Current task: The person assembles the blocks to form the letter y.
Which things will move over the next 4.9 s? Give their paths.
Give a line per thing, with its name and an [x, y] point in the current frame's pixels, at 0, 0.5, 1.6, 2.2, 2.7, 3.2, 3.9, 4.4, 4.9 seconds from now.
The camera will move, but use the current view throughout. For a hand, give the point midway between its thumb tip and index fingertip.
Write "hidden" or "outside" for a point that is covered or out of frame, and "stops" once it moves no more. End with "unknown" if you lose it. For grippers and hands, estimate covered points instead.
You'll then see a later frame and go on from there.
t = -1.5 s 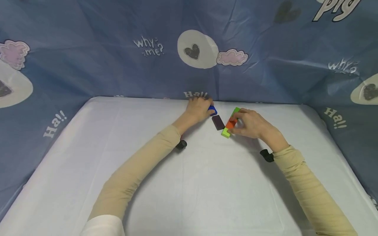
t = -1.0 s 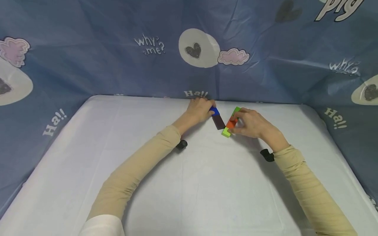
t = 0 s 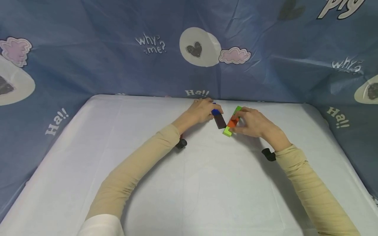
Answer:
magenta rectangular block: [179, 134] [179, 134] [179, 134] [179, 134] [179, 134] [179, 134] [178, 133] [187, 134] [202, 140]
left hand: [215, 115] [215, 115] [215, 115] [213, 114] [190, 120] [181, 131] [176, 135] [184, 135] [200, 141]

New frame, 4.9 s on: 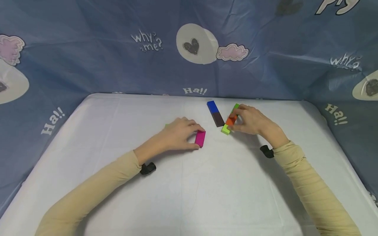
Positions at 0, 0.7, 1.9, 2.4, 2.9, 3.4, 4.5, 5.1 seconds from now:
magenta rectangular block: [200, 138] [221, 141] stops
left hand: [198, 140] [218, 142] [219, 141] [218, 140] [217, 140] [218, 138] [173, 132] [166, 133]

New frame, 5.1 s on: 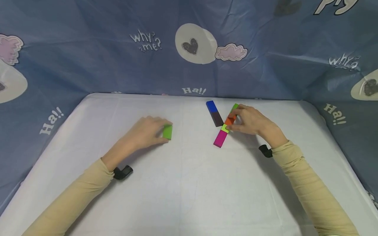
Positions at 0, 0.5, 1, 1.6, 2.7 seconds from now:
green rectangular block: [168, 132] [181, 136] [204, 149] [212, 154] [215, 154]
left hand: [166, 133] [180, 137] [202, 150] [210, 155] [214, 157]

